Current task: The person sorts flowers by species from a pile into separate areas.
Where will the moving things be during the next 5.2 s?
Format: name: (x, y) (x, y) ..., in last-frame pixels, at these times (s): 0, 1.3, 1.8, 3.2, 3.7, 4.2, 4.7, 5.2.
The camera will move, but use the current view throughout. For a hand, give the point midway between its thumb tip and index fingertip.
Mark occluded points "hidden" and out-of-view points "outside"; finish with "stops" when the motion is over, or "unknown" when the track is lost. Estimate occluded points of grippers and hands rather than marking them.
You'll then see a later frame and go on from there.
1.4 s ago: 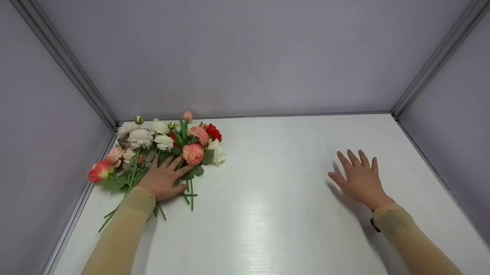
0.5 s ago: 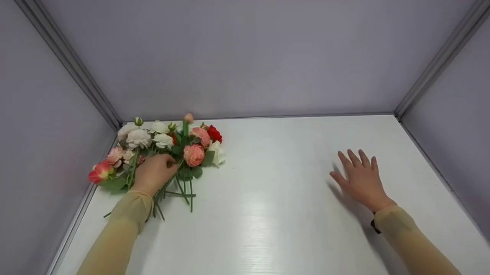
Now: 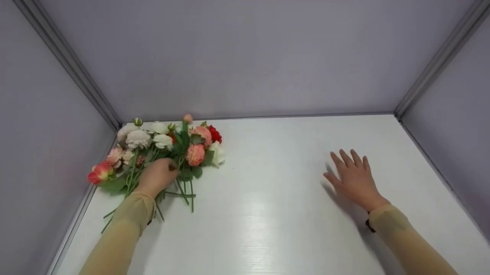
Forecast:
coral pink peony stem: (193, 157) (254, 119) (257, 120) (266, 124) (268, 127) (311, 115) (384, 129) (383, 144)
left hand: (180, 169) (259, 138) (263, 138) (271, 153) (274, 155) (291, 174) (307, 195) unknown

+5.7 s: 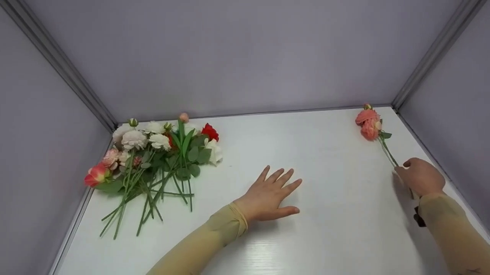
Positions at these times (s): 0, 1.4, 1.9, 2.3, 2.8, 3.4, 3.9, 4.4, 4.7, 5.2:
peach pink tulip: (181, 149) (181, 149) (181, 150) (179, 148) (215, 143) (269, 151) (276, 147) (273, 146) (284, 144) (326, 147)
right hand: (398, 167) (239, 173) (242, 174) (249, 172) (271, 156) (270, 147) (275, 144) (272, 152) (283, 149) (327, 152)

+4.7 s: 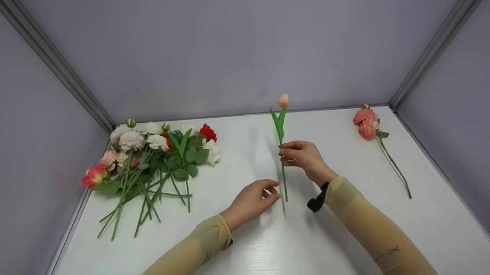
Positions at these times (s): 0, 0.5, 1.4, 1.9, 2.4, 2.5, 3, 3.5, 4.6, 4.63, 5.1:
peach pink tulip: (281, 144) (323, 146) (322, 150) stops
white and blue tulip: (181, 156) (181, 156) (181, 156) (181, 156) (181, 156) (181, 156) (181, 156) (182, 158) (230, 147) (235, 147) (266, 150)
left hand: (280, 190) (300, 201) (299, 206) (288, 201) (221, 171) (207, 168) (186, 173) (186, 178) (232, 170) (235, 170) (264, 177)
right hand: (281, 149) (325, 151) (324, 152) (324, 148) (282, 151) (270, 157) (222, 199) (217, 204) (258, 153) (258, 152) (264, 153)

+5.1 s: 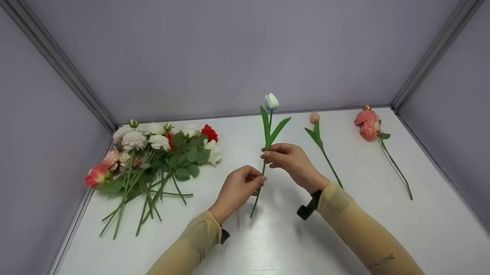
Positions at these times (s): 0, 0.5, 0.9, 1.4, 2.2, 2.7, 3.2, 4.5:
white and blue tulip: (266, 150) (271, 148) (270, 148) (267, 148) (275, 148) (303, 146) (310, 145) (312, 144)
left hand: (265, 177) (269, 185) (269, 188) (269, 187) (276, 193) (293, 215) (297, 218) (270, 202)
right hand: (265, 153) (268, 150) (267, 151) (266, 154) (275, 153) (306, 151) (315, 149) (305, 139)

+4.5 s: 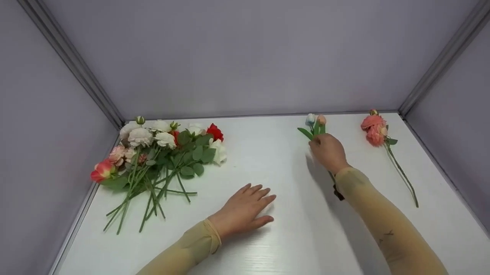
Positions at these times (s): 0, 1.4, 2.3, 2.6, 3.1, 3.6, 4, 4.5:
white peony stem: (155, 154) (155, 155) (185, 140) (229, 135) (257, 134) (259, 139) (259, 139) (263, 138)
left hand: (274, 204) (147, 175) (182, 157) (226, 152) (258, 153) (261, 158) (261, 160) (263, 162)
right hand: (310, 142) (209, 218) (236, 197) (247, 190) (256, 190) stops

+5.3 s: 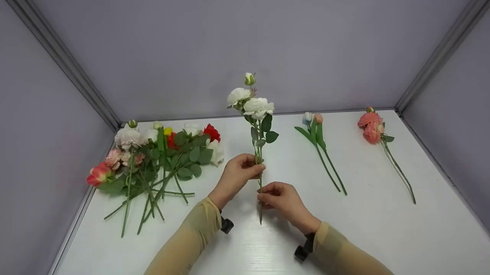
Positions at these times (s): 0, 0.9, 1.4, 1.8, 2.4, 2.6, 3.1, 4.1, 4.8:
white peony stem: (257, 138) (256, 141) (261, 139) (284, 135) (343, 123) (362, 125) (370, 138) (376, 140) (376, 141)
left hand: (263, 162) (261, 160) (266, 157) (280, 164) (312, 211) (318, 217) (317, 220) unknown
right hand: (259, 194) (260, 192) (266, 189) (289, 179) (346, 161) (363, 160) (374, 171) (392, 173) (337, 159)

